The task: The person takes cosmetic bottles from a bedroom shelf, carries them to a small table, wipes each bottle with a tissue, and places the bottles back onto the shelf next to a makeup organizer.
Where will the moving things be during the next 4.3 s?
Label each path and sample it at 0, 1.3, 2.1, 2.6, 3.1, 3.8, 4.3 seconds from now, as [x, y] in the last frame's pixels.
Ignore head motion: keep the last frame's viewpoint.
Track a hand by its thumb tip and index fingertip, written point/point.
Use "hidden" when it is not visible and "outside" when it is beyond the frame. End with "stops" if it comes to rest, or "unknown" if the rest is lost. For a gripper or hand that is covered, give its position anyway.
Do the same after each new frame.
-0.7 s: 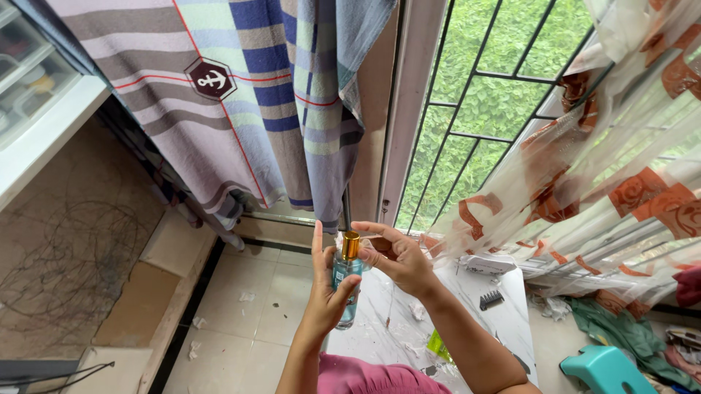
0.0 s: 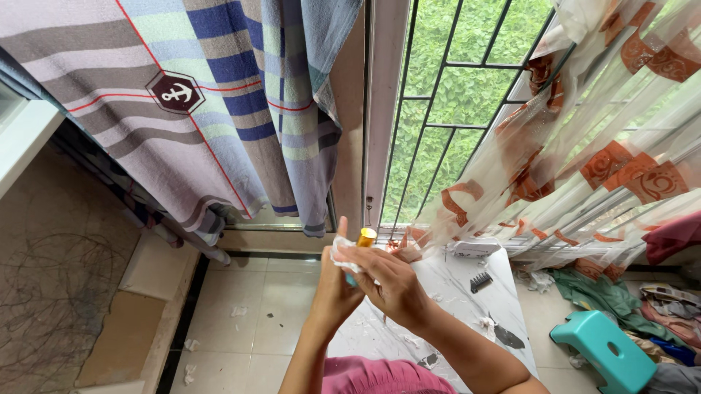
blue perfume bottle with gold cap: [358, 260] [381, 269] [394, 244] [356, 259] [249, 300] [121, 318] outside
crumpled white tissue: [344, 254] [389, 251] [414, 265] [370, 255] [305, 307] [183, 289] [61, 272]
left hand: [373, 273]/[350, 228] [409, 278]/[370, 253] [418, 253]/[397, 225] [349, 251]/[346, 227] [225, 298]/[221, 275] [133, 318]/[110, 301] outside
right hand: [355, 272]/[351, 254] [403, 247]/[385, 241] [428, 260]/[414, 250] [384, 274]/[375, 258] [328, 312]/[313, 308] [172, 339]/[156, 302] [30, 291]/[12, 234]

